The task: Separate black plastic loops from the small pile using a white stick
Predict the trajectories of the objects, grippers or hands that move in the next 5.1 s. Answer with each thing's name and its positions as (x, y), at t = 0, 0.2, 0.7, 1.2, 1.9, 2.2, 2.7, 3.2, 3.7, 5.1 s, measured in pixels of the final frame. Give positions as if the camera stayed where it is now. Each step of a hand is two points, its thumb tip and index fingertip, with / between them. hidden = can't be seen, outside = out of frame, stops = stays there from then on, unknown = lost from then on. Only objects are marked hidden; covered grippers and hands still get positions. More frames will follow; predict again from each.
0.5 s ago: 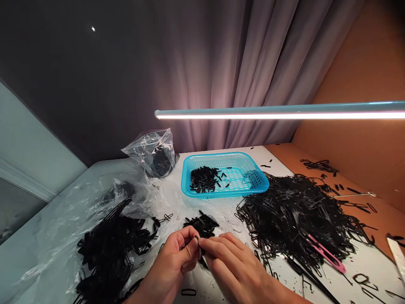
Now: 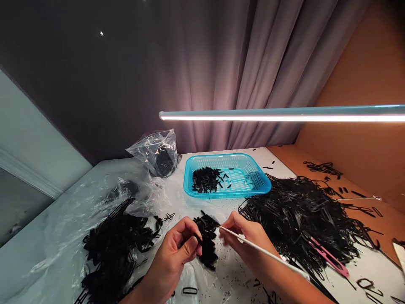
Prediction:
white stick: (265, 252) (254, 243) (226, 249) (237, 273) (241, 271) (242, 271) (240, 273) (229, 272) (243, 273) (267, 250)
left hand: (200, 234)/(199, 242) (193, 224)/(192, 233) (181, 217)/(187, 237) (197, 230)/(197, 228) (198, 230)/(195, 233) (198, 230)/(194, 235) (198, 232)/(193, 236) (200, 233)/(196, 235) (198, 233)/(193, 238) (198, 234)/(190, 239)
right hand: (223, 232)/(226, 237) (221, 238)/(226, 242) (206, 226)/(209, 230) (207, 247)/(205, 251) (208, 250)/(210, 250) (205, 250)/(209, 251) (206, 249)/(209, 250) (215, 243)/(208, 244) (209, 254)/(209, 251) (219, 231)/(220, 235)

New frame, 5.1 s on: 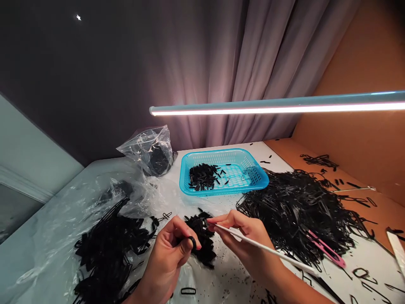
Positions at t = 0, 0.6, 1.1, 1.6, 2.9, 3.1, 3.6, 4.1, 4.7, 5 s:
white stick: (266, 248) (245, 242) (253, 232) (259, 247) (243, 276) (239, 277) (232, 282) (255, 280) (253, 291) outside
left hand: (194, 235)/(186, 240) (197, 233)/(197, 236) (190, 224)/(198, 224) (196, 230)/(200, 236) (198, 235)/(194, 249) (198, 235)/(194, 249) (199, 235)/(195, 248) (201, 235)/(198, 247) (199, 233)/(193, 245) (199, 233)/(194, 245)
right hand: (216, 230)/(217, 235) (224, 237)/(223, 240) (215, 231)/(220, 236) (212, 236)/(216, 240) (209, 256)/(210, 259) (209, 258)/(206, 256) (209, 251)/(204, 254) (217, 239)/(215, 241) (209, 258)/(210, 260) (209, 257)/(208, 265)

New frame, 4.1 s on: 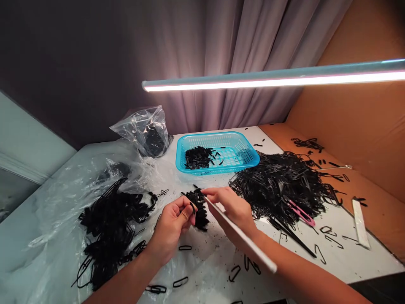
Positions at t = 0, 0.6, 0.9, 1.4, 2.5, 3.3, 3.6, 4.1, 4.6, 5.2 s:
white stick: (240, 232) (238, 240) (229, 255) (245, 221) (254, 251) (264, 215) (267, 213) (231, 202) (241, 196) (244, 230)
black plastic loop piece: (193, 205) (192, 207) (192, 205) (192, 207) (186, 197) hidden hidden hidden hidden hidden
black plastic loop piece: hidden hidden hidden hidden hidden hidden hidden hidden (181, 193) (194, 206)
left hand: (195, 203)/(192, 213) (194, 201)/(189, 212) (194, 202)/(190, 212) (194, 204)/(194, 214) (186, 197)/(189, 204) (206, 135)/(205, 144) (210, 136)/(209, 142) (182, 196)/(192, 191) (182, 193)/(184, 196) (195, 211)/(190, 200)
right hand: (209, 204)/(208, 207) (202, 219)/(203, 221) (202, 219)/(201, 224) (212, 198)/(211, 201) (206, 224)/(208, 224) (221, 195)/(224, 198) (225, 192)/(227, 197) (213, 200)/(216, 204) (215, 194)/(219, 200) (202, 217)/(202, 218)

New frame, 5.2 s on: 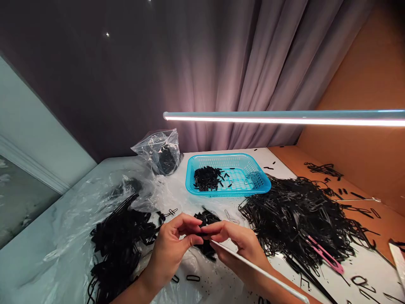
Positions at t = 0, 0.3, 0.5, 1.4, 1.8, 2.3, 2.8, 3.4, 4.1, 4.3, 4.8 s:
white stick: (258, 269) (315, 251) (339, 233) (259, 270) (252, 258) (257, 270) (250, 276) (252, 278) (234, 277) (252, 275) (242, 281)
black plastic loop piece: (204, 233) (257, 204) hidden hidden hidden hidden hidden hidden hidden hidden hidden
black plastic loop piece: hidden hidden hidden (202, 228) (207, 226) (202, 231) (197, 236) stops
left hand: (204, 238)/(200, 225) (178, 212)/(186, 211) (183, 224)/(187, 223) (195, 226)/(197, 228) (199, 228)/(201, 221) (199, 229)/(203, 226) (199, 231)/(196, 233) (199, 233)/(190, 237) (200, 234)/(189, 238) (197, 234)/(189, 238) (197, 232)/(188, 235)
right hand: (212, 247)/(212, 248) (264, 215)/(259, 207) (294, 204)/(300, 209) (216, 239)/(216, 241) (214, 236)/(216, 237) (214, 238)/(216, 242) (210, 252)/(209, 248) (207, 253)/(208, 251) (212, 242)/(207, 243) (216, 240)/(218, 244) (210, 250)/(210, 254)

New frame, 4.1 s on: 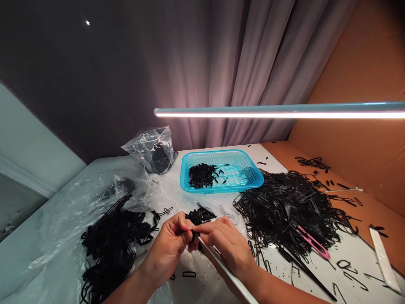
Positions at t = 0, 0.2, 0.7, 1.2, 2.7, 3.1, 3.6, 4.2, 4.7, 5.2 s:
white stick: (228, 272) (245, 269) (235, 275) (228, 274) (253, 224) (254, 230) (253, 239) (251, 267) (240, 271) (221, 271)
black plastic loop piece: (194, 236) (191, 238) (192, 235) (191, 236) (175, 219) hidden hidden hidden hidden hidden
black plastic loop piece: hidden hidden hidden hidden hidden hidden (177, 216) (193, 229) (195, 232) (194, 233)
left hand: (194, 232)/(184, 236) (191, 232)/(183, 237) (191, 229)/(182, 233) (191, 229)/(182, 234) (179, 220)/(180, 219) (182, 216)/(184, 217) (176, 218)/(179, 219) (193, 226)/(193, 226) (196, 229)/(191, 232) (196, 230)/(187, 235)
right hand: (206, 238)/(201, 240) (210, 237)/(212, 240) (205, 247)/(205, 250) (202, 246)/(201, 250) (222, 224)/(227, 230) (222, 229)/(222, 231) (216, 222)/(220, 222) (208, 242)/(206, 238) (204, 246)/(203, 244) (204, 242)/(200, 246)

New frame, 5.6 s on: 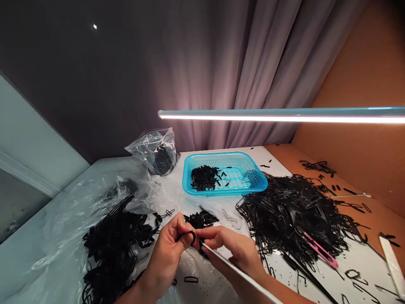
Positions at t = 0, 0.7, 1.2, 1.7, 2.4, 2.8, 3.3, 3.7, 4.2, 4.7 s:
white stick: (245, 276) (232, 275) (242, 278) (227, 278) (263, 261) (259, 240) (257, 234) (255, 236) (258, 265) (250, 273)
black plastic loop piece: hidden hidden hidden hidden hidden hidden hidden hidden (202, 220) (200, 232)
left hand: (195, 233)/(184, 237) (199, 236)/(188, 241) (194, 234)/(183, 238) (194, 233)/(185, 238) (194, 233)/(190, 235) (194, 229)/(192, 231) (168, 202)/(169, 219) (189, 218)/(193, 217) (193, 220)/(197, 217) (198, 230)/(196, 229)
right hand: (207, 253)/(205, 254) (212, 245)/(205, 242) (206, 257)/(205, 252) (208, 254)/(201, 250) (220, 226)/(220, 230) (220, 217)/(225, 224) (220, 218)/(225, 224) (219, 220)/(225, 227) (216, 233)/(218, 237) (211, 245)/(211, 246)

